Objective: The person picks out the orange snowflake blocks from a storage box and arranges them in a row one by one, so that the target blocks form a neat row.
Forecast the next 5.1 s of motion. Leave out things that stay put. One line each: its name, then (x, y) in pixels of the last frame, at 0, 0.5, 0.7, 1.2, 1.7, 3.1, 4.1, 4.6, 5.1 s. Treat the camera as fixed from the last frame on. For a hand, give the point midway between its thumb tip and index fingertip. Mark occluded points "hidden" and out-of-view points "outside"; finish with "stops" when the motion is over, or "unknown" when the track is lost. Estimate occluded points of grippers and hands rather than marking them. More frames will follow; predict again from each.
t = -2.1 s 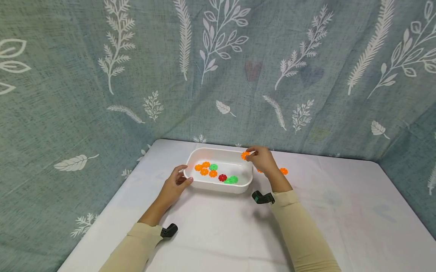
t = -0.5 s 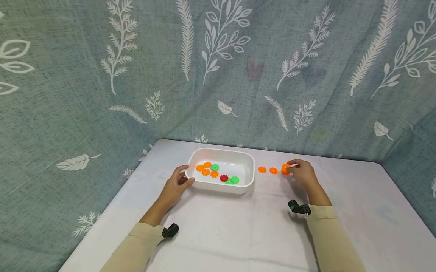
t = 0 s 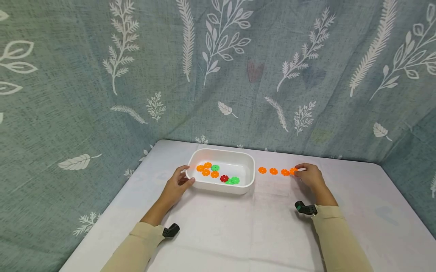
right hand: (286, 169) (290, 172) (290, 172) (290, 173) (291, 171) (228, 157) (207, 168) (205, 173) (207, 177)

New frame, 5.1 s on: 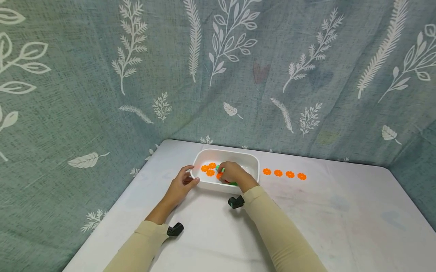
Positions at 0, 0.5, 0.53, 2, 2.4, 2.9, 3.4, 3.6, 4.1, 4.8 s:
orange snowflake block: (220, 176) (220, 175) (220, 175) (226, 167) (232, 163) (243, 160) (254, 161) (259, 162) (271, 165) (290, 168)
right hand: (211, 177) (212, 176) (212, 176) (219, 167) (224, 163) (235, 160) (247, 160) (251, 161) (263, 163) (281, 167)

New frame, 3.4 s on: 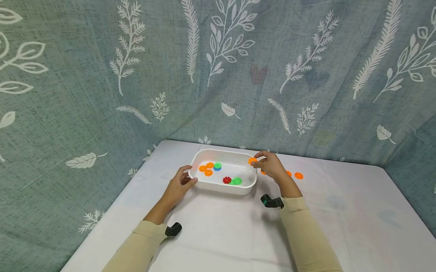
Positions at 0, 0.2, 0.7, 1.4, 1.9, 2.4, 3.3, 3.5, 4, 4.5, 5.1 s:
orange snowflake block: (252, 161) (257, 161) (269, 165) (287, 168) (298, 172) (305, 174) (311, 177) stops
right hand: (244, 160) (249, 161) (261, 163) (279, 167) (289, 172) (297, 174) (304, 176) stops

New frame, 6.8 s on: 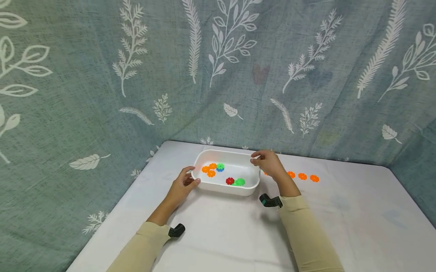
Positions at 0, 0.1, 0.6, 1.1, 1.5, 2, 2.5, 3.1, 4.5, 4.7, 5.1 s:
orange snowflake block: (211, 174) (211, 174) (211, 174) (211, 174) (211, 174) (210, 173) (212, 176) (214, 174) (243, 164) (249, 163) (260, 163)
right hand: (242, 158) (237, 159) (217, 163) (205, 167) (203, 170) (203, 173) (204, 176) (207, 172) (235, 162) (241, 162) (252, 162)

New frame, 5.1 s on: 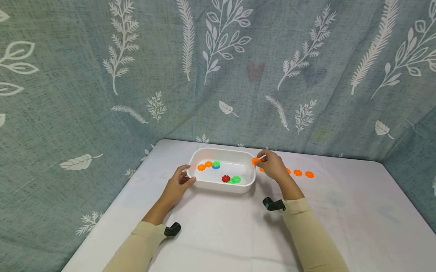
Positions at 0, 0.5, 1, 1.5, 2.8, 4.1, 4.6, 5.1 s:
orange snowflake block: (255, 161) (270, 164) (288, 167) (303, 170) (322, 175) stops
right hand: (248, 160) (262, 162) (280, 166) (295, 169) (314, 175) (318, 168) (305, 159) (272, 152)

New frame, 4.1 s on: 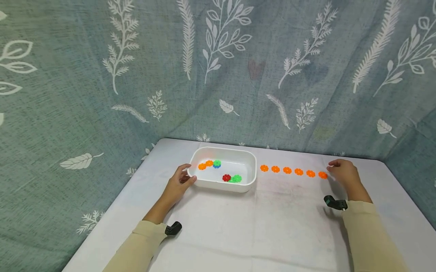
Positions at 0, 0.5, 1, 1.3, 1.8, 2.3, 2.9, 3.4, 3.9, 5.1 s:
right hand: (319, 167) (306, 158) (273, 151) (253, 150) (225, 155) (205, 162) (195, 167) (196, 165) (197, 170) (201, 166)

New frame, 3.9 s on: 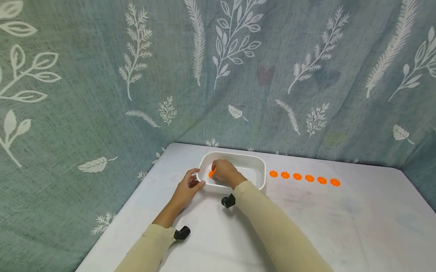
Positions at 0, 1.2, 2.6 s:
orange snowflake block: (212, 174) (217, 170) (249, 168)
right hand: (206, 174) (210, 170) (241, 168)

